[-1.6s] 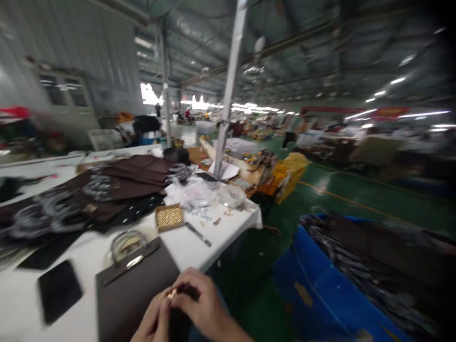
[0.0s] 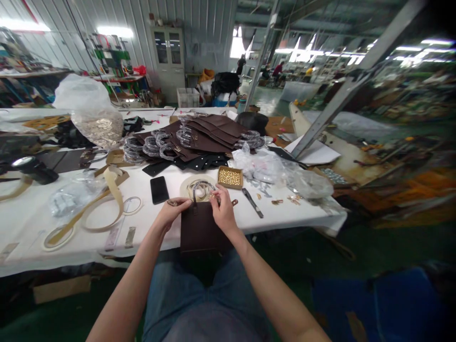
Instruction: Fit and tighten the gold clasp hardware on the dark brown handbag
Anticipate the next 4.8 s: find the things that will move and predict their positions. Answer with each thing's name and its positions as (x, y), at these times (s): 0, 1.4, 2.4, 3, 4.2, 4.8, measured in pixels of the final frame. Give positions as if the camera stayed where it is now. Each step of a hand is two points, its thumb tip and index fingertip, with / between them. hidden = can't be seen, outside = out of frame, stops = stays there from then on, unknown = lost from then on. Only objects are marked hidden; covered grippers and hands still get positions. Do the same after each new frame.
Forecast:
dark brown handbag with beige lining: (203, 226) (200, 232) (197, 232) (200, 236) (203, 239) (202, 239)
small gold clasp: (215, 194) (204, 213) hidden (206, 215) (205, 219) (205, 219)
left hand: (192, 201)/(190, 201) (193, 211)/(190, 213) (192, 211)/(189, 214) (196, 215)/(195, 216) stops
right hand: (213, 197)/(213, 194) (206, 214)/(203, 214) (203, 215)/(205, 219) (211, 219)/(205, 221) (210, 222)/(208, 225) (215, 224)/(208, 221)

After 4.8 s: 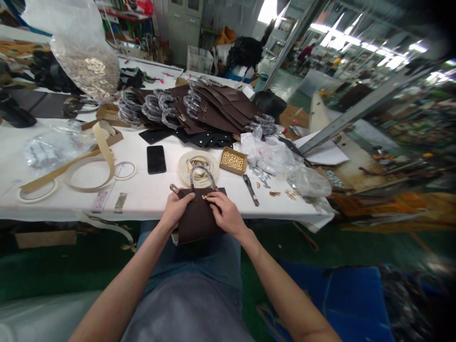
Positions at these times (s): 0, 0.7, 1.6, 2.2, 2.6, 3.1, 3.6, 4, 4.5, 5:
dark brown handbag with beige lining: (200, 218) (211, 214) (209, 234) (204, 216) (200, 212) (213, 225) (230, 230) (252, 258) (244, 229) (221, 200)
small gold clasp: (204, 198) hidden hidden hidden (188, 205) hidden hidden hidden hidden hidden
left hand: (196, 194)/(193, 196) (202, 208)/(201, 206) (200, 224)/(207, 219) (184, 206)/(185, 207) (183, 204)/(179, 206) (208, 223)/(205, 226) (225, 238)/(219, 241) (207, 245)/(201, 220) (211, 241)/(217, 152) (200, 196)/(183, 177)
right hand: (214, 204)/(207, 200) (217, 205)/(223, 205) (220, 227)/(218, 225) (202, 240)/(198, 240) (169, 237)/(189, 211) (186, 252)/(207, 230) (201, 265)/(224, 241) (267, 278)/(279, 261) (332, 200)/(319, 175) (266, 159)/(266, 144)

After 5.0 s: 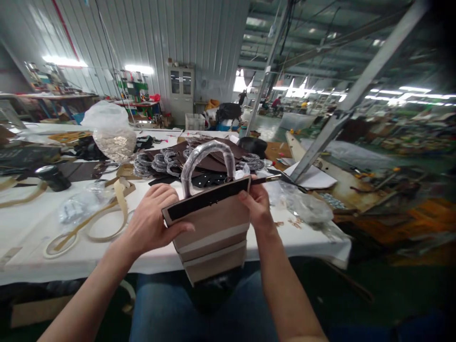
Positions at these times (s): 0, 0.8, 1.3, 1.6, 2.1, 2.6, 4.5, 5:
dark brown handbag with beige lining: (212, 230) (205, 239) (204, 242) (205, 245) (206, 242) (205, 243) hidden hidden
left hand: (195, 227)/(182, 214) (190, 207)/(181, 216) (190, 207)/(180, 212) (193, 214)/(183, 216) (194, 214)/(183, 208) (196, 214)/(197, 215) unknown
right hand: (240, 194)/(241, 183) (219, 206)/(221, 206) (214, 203)/(219, 202) (216, 210)/(220, 209) (217, 211)/(223, 209) (219, 212)/(227, 210) unknown

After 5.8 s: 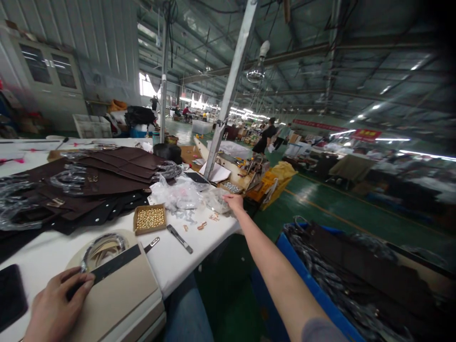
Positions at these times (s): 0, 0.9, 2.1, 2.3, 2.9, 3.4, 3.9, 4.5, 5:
dark brown handbag with beige lining: (118, 299) (109, 316) (106, 318) (105, 318) (106, 320) (99, 322) (98, 320) (101, 323) (109, 310)
small silver backing plate: hidden (136, 247) (100, 271) (99, 272) (100, 273) (101, 275) (103, 274) stops
flat dark metal tool: (180, 238) (180, 238) (180, 238) (180, 238) (180, 238) (180, 238) (180, 238) (180, 238) (171, 232)
left hand: (87, 279)/(91, 278) (85, 282)/(89, 280) (88, 284)/(90, 279) (88, 285)/(89, 280) (88, 284)/(89, 280) (88, 284)/(90, 280) (90, 281)/(87, 271) (94, 278)/(92, 267) (97, 282)/(91, 268)
right hand: (223, 196)/(224, 197) (133, 243)/(136, 242) (98, 272)/(95, 274) (99, 271)/(95, 275) (104, 270)/(98, 273) (106, 274)/(93, 281) (108, 276)/(94, 287) (108, 278)/(95, 287) (162, 233)/(168, 224)

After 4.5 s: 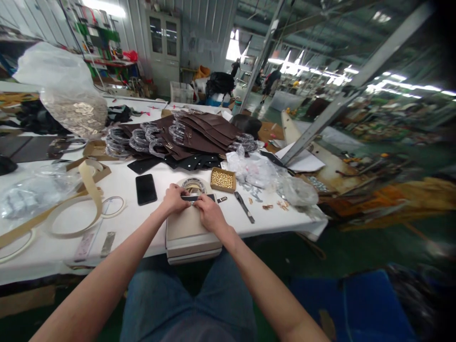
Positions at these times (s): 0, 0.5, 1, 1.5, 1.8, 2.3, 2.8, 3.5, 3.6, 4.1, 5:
flat dark metal tool: (244, 207) (238, 198) (240, 187) (203, 189) (196, 187) hidden hidden (194, 187) (196, 187) (190, 188) (191, 183)
right hand: (200, 206)/(193, 207) (236, 196)/(242, 191) (244, 180)/(250, 179) (201, 173)/(205, 188) (195, 173)/(199, 188) unknown

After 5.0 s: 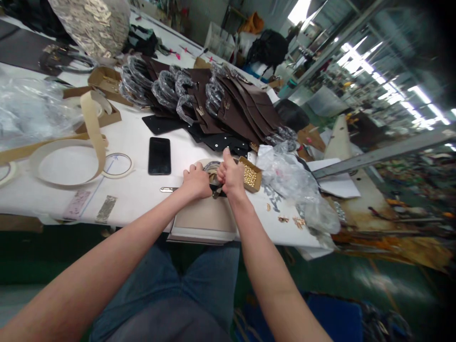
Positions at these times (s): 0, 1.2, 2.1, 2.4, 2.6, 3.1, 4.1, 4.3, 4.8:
flat dark metal tool: (227, 175) hidden (223, 177) (224, 181) (228, 179) (244, 189) (223, 177) (218, 175) (225, 196)

